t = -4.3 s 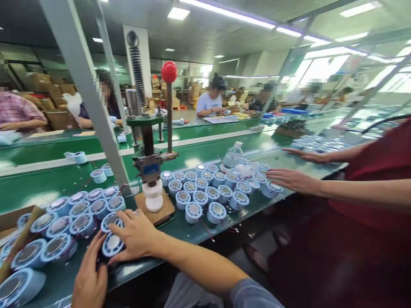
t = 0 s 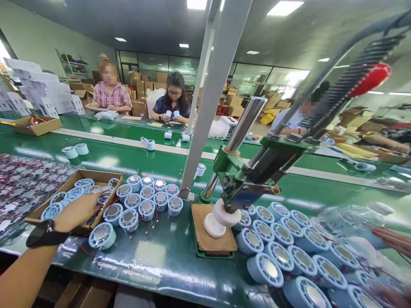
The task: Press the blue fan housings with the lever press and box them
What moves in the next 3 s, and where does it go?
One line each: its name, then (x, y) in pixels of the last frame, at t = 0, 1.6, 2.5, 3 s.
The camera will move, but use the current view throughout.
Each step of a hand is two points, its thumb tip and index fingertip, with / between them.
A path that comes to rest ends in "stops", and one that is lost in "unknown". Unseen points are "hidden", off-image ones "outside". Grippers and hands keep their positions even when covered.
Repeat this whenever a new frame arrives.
blue fan housing: hidden (300, 206) (187, 277) (190, 263)
blue slotted ring cover: hidden (152, 257) (143, 270) (167, 280)

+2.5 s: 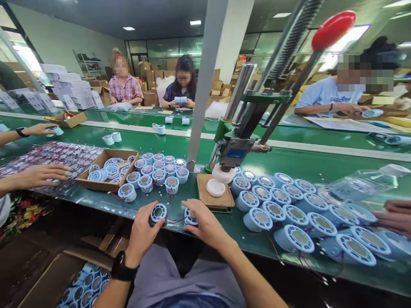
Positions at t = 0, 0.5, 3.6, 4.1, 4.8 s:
blue fan housing: (191, 217) (194, 209) (188, 207) hidden hidden
blue slotted ring cover: (159, 212) (175, 213) (188, 204) hidden hidden
left hand: (161, 217)/(158, 204) (176, 217)/(169, 196) (123, 158)/(123, 158) unknown
right hand: (188, 227)/(181, 203) (191, 222)/(194, 200) (186, 219)/(181, 205) unknown

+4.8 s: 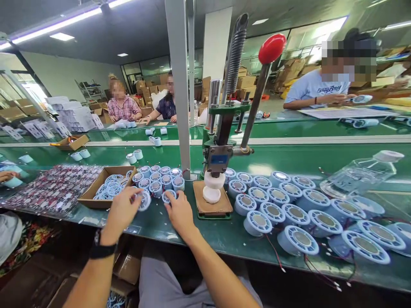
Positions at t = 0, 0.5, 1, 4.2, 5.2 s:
blue fan housing: (170, 198) (200, 229) (195, 228) (180, 210) hidden
blue slotted ring cover: (143, 200) (176, 223) (179, 216) (181, 208) hidden
left hand: (140, 197)/(143, 192) (176, 228)/(180, 211) (182, 226)/(177, 203) (113, 175)/(106, 185) (157, 226)/(163, 222)
right hand: (169, 207)/(167, 194) (199, 234)/(194, 222) (196, 233)/(196, 213) (179, 218)/(172, 207) (158, 161)/(160, 154)

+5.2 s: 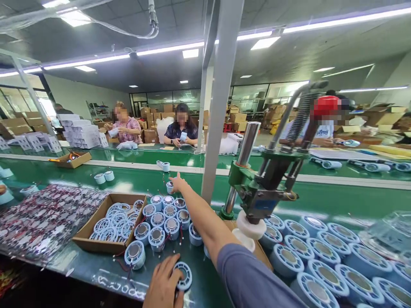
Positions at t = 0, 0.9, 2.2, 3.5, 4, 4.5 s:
press lever with red knob: (310, 137) (310, 137) (310, 137) (306, 136) (325, 142) (350, 150)
blue fan housing: hidden (188, 303) outside (225, 236) (247, 242) (248, 241)
blue slotted ring cover: (182, 275) (144, 283) outside (228, 234) hidden hidden
left hand: (174, 287)/(182, 282) (152, 286)/(142, 269) outside/(244, 283) (245, 249)/(228, 225) (254, 248)/(236, 214) (215, 273)/(226, 257)
right hand: (171, 189)/(173, 181) outside/(181, 289) outside/(261, 286) outside/(332, 94) unknown

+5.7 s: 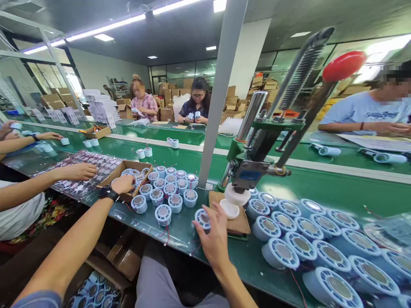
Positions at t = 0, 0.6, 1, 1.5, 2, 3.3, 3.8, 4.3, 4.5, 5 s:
press lever with red knob: (311, 111) (311, 111) (311, 111) (311, 111) (311, 111) (306, 118) (314, 119) (324, 120) (301, 124) (284, 116)
blue fan housing: (204, 219) (189, 194) (202, 199) stops
blue fan housing: (190, 198) (199, 208) (207, 218) (247, 253) (210, 245) (223, 198) (231, 202) (231, 202) (221, 216) hidden
blue slotted ring cover: (204, 217) (203, 204) (203, 197) (203, 197) (203, 197) (203, 197) (203, 197) (203, 197) (203, 197) hidden
blue slotted ring cover: hidden (190, 254) (190, 234) (195, 237) (211, 243) (225, 196) (223, 203) (222, 210) (221, 213) hidden
left hand: (133, 186)/(134, 186) (181, 241)/(189, 240) (188, 234)/(194, 226) (197, 247)/(194, 221) (205, 250)/(219, 226) (231, 208)/(229, 191) (239, 215)/(233, 191) (241, 211)/(225, 182) (224, 225)/(222, 202) (197, 208)/(199, 196)
right hand: (198, 218)/(202, 207) (186, 199)/(184, 189) (208, 224)/(198, 204) (245, 257)/(245, 239) (209, 257)/(215, 229) (367, 33)/(329, 57) unknown

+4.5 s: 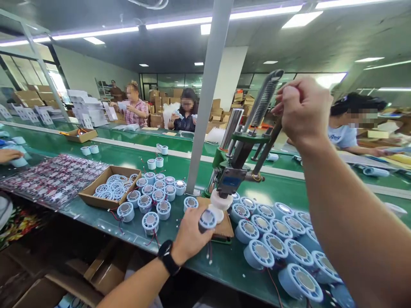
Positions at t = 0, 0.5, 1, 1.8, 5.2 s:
press lever with red knob: (273, 137) (257, 131) (257, 131) (257, 131) (272, 141)
blue slotted ring cover: hidden hidden (119, 197) (139, 189) (211, 215)
blue fan housing: hidden hidden hidden (183, 223) (211, 218)
left hand: (210, 229)/(209, 207) (185, 213)/(187, 201) (116, 192)/(120, 191) (135, 193)/(136, 192) (214, 229)/(209, 204)
right hand: (290, 84)/(272, 92) (161, 159)/(158, 154) (161, 163)/(164, 159) (192, 225)/(173, 213) (293, 81)/(277, 92)

